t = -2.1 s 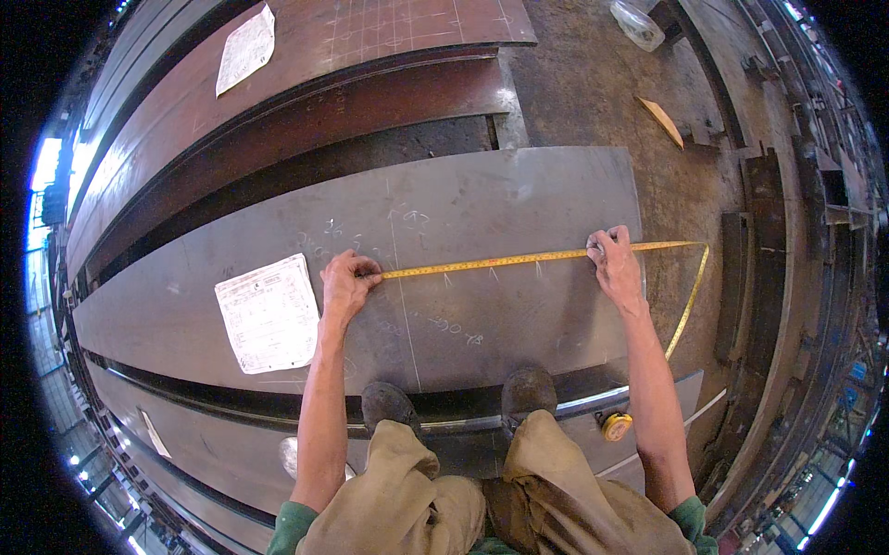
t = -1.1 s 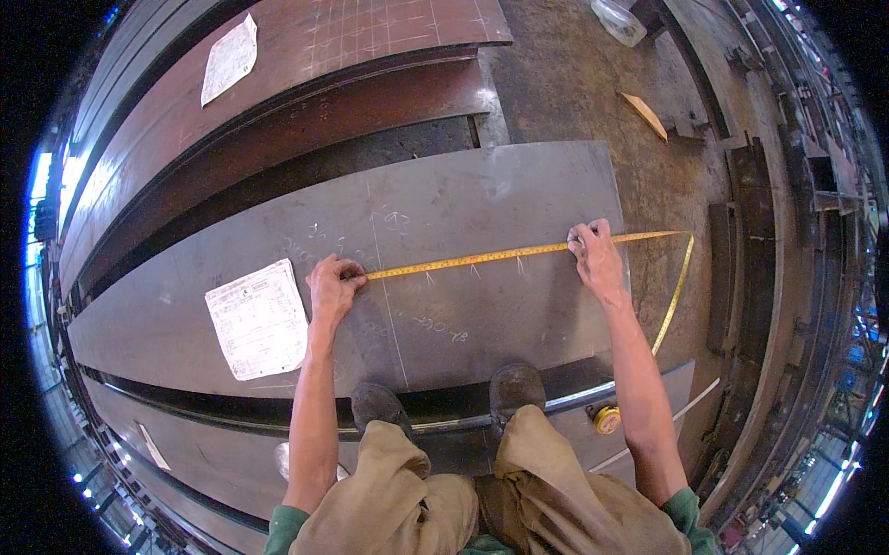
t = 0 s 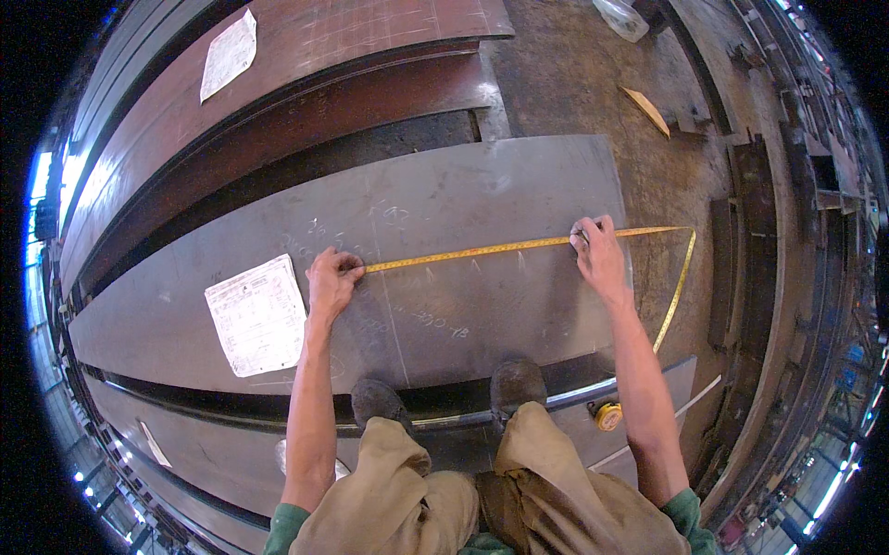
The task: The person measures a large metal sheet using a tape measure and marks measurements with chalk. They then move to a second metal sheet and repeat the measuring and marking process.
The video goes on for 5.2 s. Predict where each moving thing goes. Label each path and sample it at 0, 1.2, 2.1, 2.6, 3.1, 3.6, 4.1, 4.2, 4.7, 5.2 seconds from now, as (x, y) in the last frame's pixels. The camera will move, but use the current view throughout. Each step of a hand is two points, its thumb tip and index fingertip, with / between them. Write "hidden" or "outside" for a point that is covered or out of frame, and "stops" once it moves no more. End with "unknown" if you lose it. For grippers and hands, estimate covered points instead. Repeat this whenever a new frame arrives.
white chalk: (575, 236) hidden hidden (556, 241) stops
right hand: (579, 242)/(578, 229) (524, 286)/(526, 262) (550, 253)/(549, 237) (560, 241)/(556, 234) stops

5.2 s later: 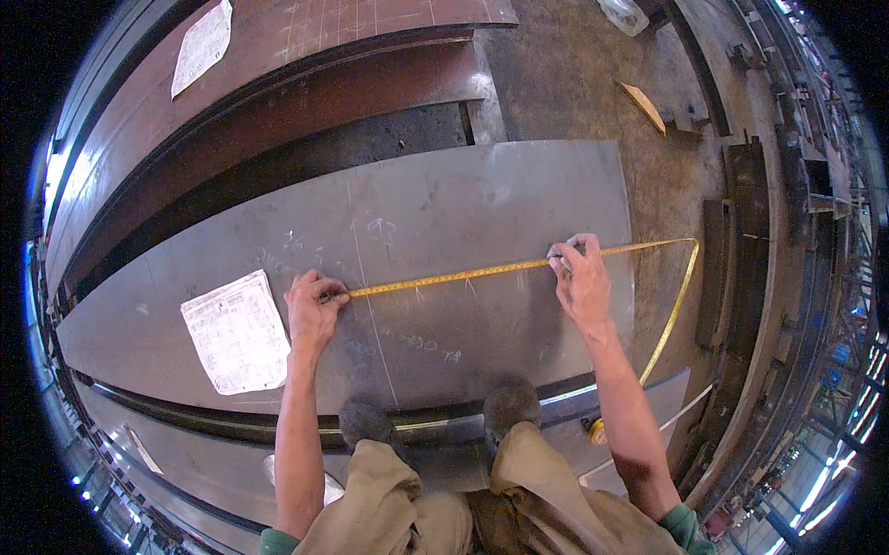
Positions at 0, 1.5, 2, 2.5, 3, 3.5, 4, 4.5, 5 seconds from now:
white chalk: (554, 259) (521, 274) (521, 273) (521, 272) (561, 375) (524, 273) (521, 273) (536, 286) (550, 299)
right hand: (560, 261)/(559, 252) (523, 286)/(526, 274) (524, 285)/(525, 277) (522, 284)/(524, 278) (536, 338)/(540, 339) (528, 281)/(528, 270) (526, 281)/(527, 272) (548, 335)/(557, 336) (558, 303)/(560, 295)

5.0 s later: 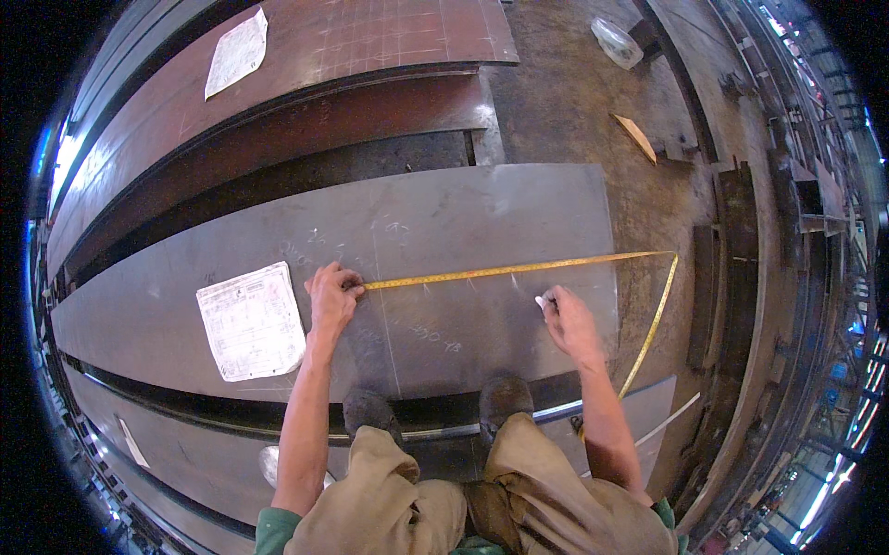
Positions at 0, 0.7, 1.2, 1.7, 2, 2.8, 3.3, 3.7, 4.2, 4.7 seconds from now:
white chalk: (540, 301) (519, 280) (517, 279) (534, 280) (530, 279) (526, 281) (556, 290) hidden hidden hidden
right hand: (547, 305)/(549, 298) (522, 285)/(527, 281) (520, 288)/(525, 282) (539, 283)/(544, 282) (525, 282)/(535, 279) (521, 281)/(532, 285) (541, 289)/(549, 290) (509, 309)/(513, 287) (514, 305)/(515, 285) (520, 301)/(519, 284)

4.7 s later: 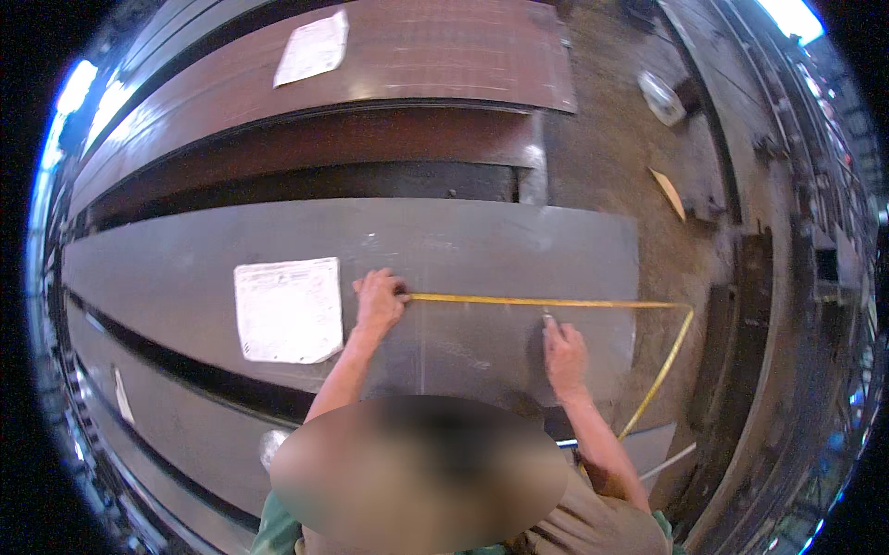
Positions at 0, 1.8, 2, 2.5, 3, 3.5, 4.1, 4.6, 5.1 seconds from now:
white chalk: hidden (576, 318) (552, 312) (550, 311) (549, 310) (553, 404) (637, 301) (650, 308) (644, 306)
right hand: (549, 334)/(551, 318) (578, 325)/(581, 318) (555, 318)/(558, 312) (551, 314)/(554, 310) (551, 314)/(553, 309) (534, 400)/(534, 389) (636, 302)/(643, 297) (652, 312)/(655, 302) (646, 310)/(647, 302)

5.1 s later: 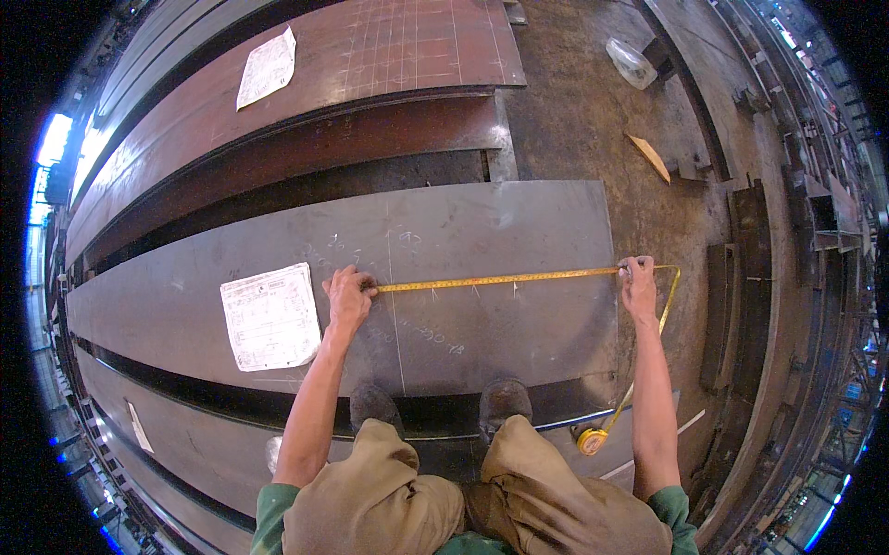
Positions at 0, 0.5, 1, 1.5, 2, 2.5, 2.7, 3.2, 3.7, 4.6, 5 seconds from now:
white chalk: (622, 268) (621, 268) (620, 269) (616, 271) (614, 269) (615, 268) (626, 264) (604, 271) (604, 266) (608, 266) (592, 294)
right hand: (625, 271)/(625, 263) (624, 269)/(623, 263) (622, 269)/(622, 265) (619, 271)/(618, 266) (615, 269)/(615, 264) (616, 270)/(616, 263) (620, 270)/(624, 258) (609, 272)/(609, 263) (607, 269)/(607, 261) (611, 271)/(614, 259) (585, 302)/(592, 286)

